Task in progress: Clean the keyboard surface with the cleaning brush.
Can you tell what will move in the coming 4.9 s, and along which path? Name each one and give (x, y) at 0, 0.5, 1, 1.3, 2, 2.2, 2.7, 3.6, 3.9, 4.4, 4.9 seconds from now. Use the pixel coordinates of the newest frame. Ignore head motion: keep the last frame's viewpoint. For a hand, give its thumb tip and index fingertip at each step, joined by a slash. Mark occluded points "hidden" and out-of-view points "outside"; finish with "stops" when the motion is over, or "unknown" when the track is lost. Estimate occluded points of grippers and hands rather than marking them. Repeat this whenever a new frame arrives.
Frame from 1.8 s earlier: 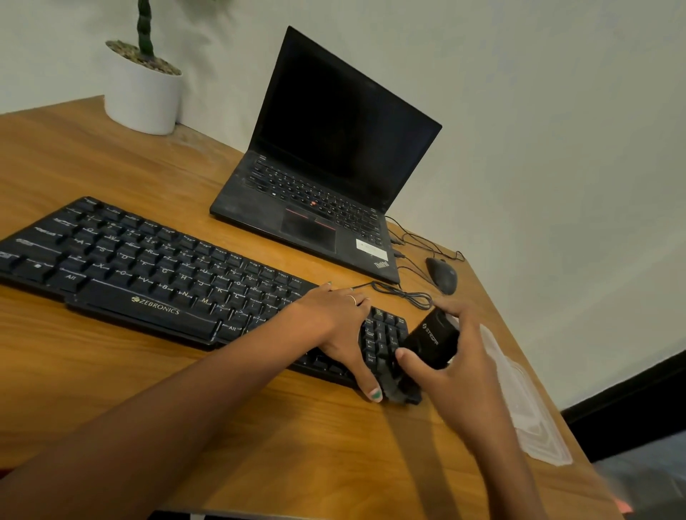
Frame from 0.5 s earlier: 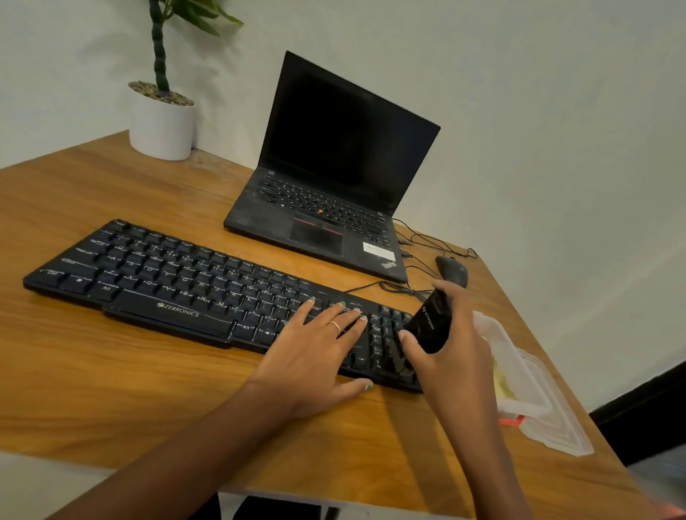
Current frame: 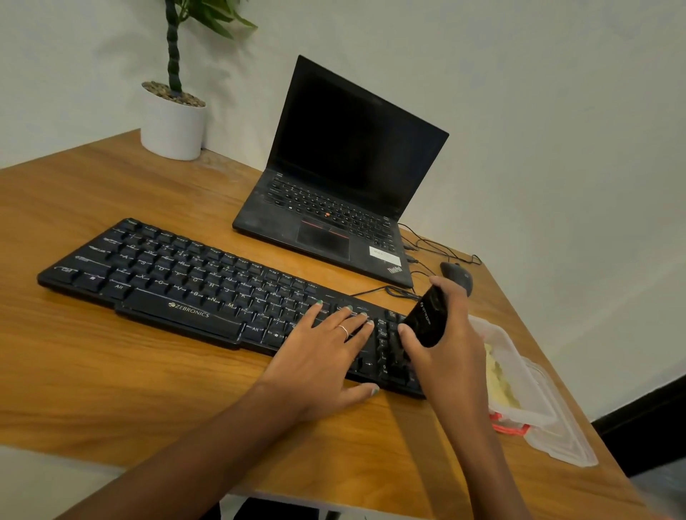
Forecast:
black cleaning brush: (423, 324) (423, 312) (418, 307) (413, 296) (411, 317) (409, 285) (426, 334) (411, 301) (412, 302) (420, 293) (442, 351)
right hand: (396, 326)/(429, 279) (397, 318)/(428, 275) (395, 308)/(432, 267) (389, 299)/(422, 257) (385, 322)/(410, 273) (388, 284)/(423, 248) (395, 342)/(423, 286) (384, 303)/(420, 261) (386, 307)/(418, 264) (395, 295)/(430, 258) (413, 360)/(440, 302)

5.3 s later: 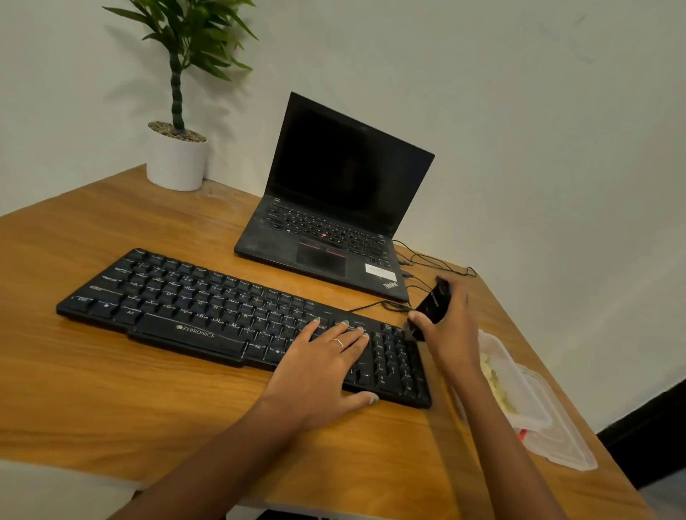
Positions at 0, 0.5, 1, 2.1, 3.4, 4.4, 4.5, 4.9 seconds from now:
black cleaning brush: (430, 307) (443, 337) (385, 290) (342, 285) (377, 288) (382, 303) (386, 304) (388, 316)
left hand: (381, 389)/(372, 324) (370, 391)/(355, 307) (337, 370)/(317, 296) (337, 369)/(316, 298) (337, 372)/(316, 298) (339, 373)/(314, 306) stops
right hand: (410, 312)/(440, 276) (417, 342)/(452, 292) (363, 300)/(385, 252) (330, 300)/(338, 248) (358, 301)/(373, 255) (361, 310)/(384, 264) (365, 308)/(393, 266) (366, 320)/(391, 273)

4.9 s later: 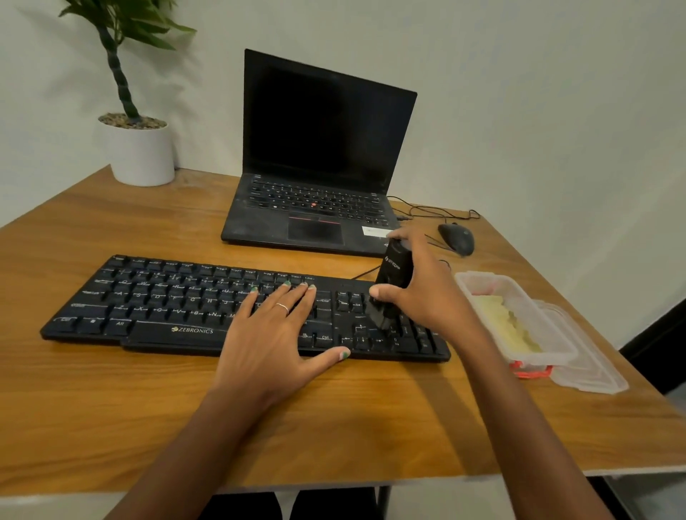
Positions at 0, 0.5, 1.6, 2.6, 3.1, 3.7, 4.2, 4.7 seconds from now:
black cleaning brush: (392, 277) (388, 283) (399, 287) (387, 279) (380, 281) (349, 277) (375, 278) (378, 288)
right hand: (369, 285)/(388, 232) (366, 293)/(382, 237) (371, 296)/(397, 241) (370, 299)/(372, 239) (364, 304)/(351, 245) (329, 295)/(331, 233) (355, 298)/(354, 239) (360, 306)/(363, 245)

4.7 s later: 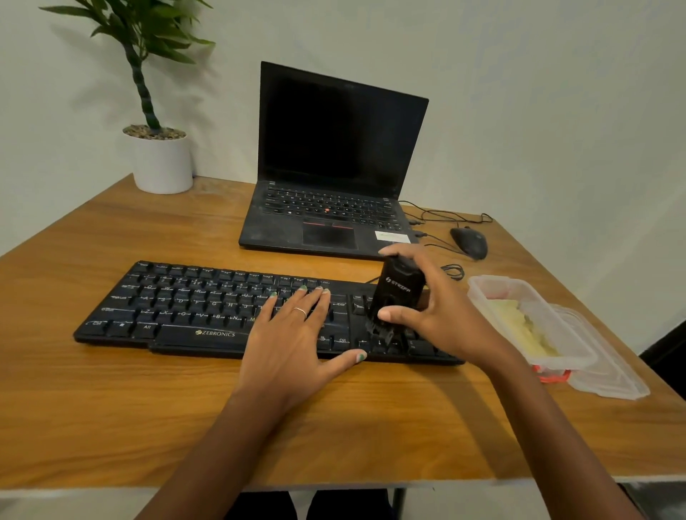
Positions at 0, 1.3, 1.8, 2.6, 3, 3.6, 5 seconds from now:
black cleaning brush: (396, 292) (373, 299) (381, 310) (411, 298) (425, 285) (398, 271) (389, 269)
left hand: (364, 348)/(330, 279) (364, 350)/(330, 282) (364, 355)/(331, 281) (380, 363)/(347, 259) (365, 364)/(360, 263) (372, 360)/(361, 265) (374, 350)/(356, 265)
right hand: (378, 309)/(381, 250) (346, 312)/(368, 249) (353, 321)/(371, 256) (385, 307)/(414, 251) (398, 289)/(431, 238) (374, 282)/(396, 229) (366, 280)/(383, 224)

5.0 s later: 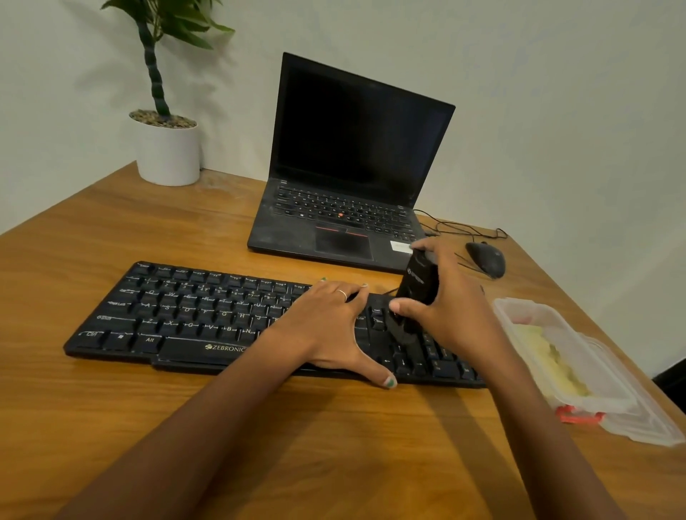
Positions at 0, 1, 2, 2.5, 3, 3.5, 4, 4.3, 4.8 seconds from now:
black cleaning brush: (415, 288) (392, 268) (404, 277) (424, 290) (429, 286) (410, 270) (429, 284) (432, 305) (461, 319)
left hand: (394, 376)/(374, 279) (394, 376)/(374, 281) (395, 373)/(369, 261) (395, 374)/(368, 262) (393, 374)/(370, 261) (398, 376)/(372, 243) (395, 376)/(372, 246) (397, 377)/(375, 248) (379, 363)/(370, 251)
right hand: (389, 298)/(411, 239) (369, 274)/(401, 223) (379, 285)/(402, 230) (398, 301)/(419, 245) (405, 294)/(425, 240) (398, 291)/(396, 239) (412, 300)/(425, 231) (407, 317)/(423, 256) (432, 328)/(460, 266)

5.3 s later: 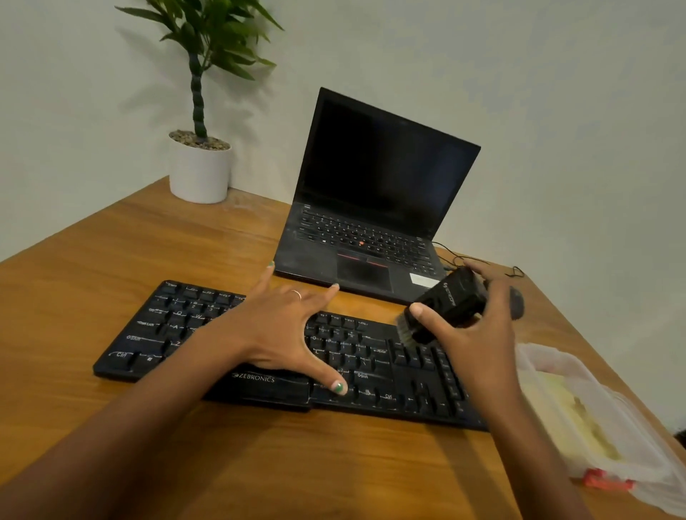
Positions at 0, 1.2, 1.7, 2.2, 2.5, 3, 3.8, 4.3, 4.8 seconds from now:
black cleaning brush: (443, 303) (407, 311) (412, 332) (419, 341) (415, 332) (420, 356) (416, 357) (422, 341) (414, 331)
left hand: (343, 382)/(343, 276) (349, 404)/(354, 292) stops
right hand: (413, 307)/(460, 260) (380, 321)/(406, 268) (384, 348)/(398, 282) (389, 348)/(415, 284) (387, 341)/(415, 280) (388, 366)/(418, 298) (387, 368)/(413, 297) (392, 351)/(433, 291) (381, 342)/(416, 279)

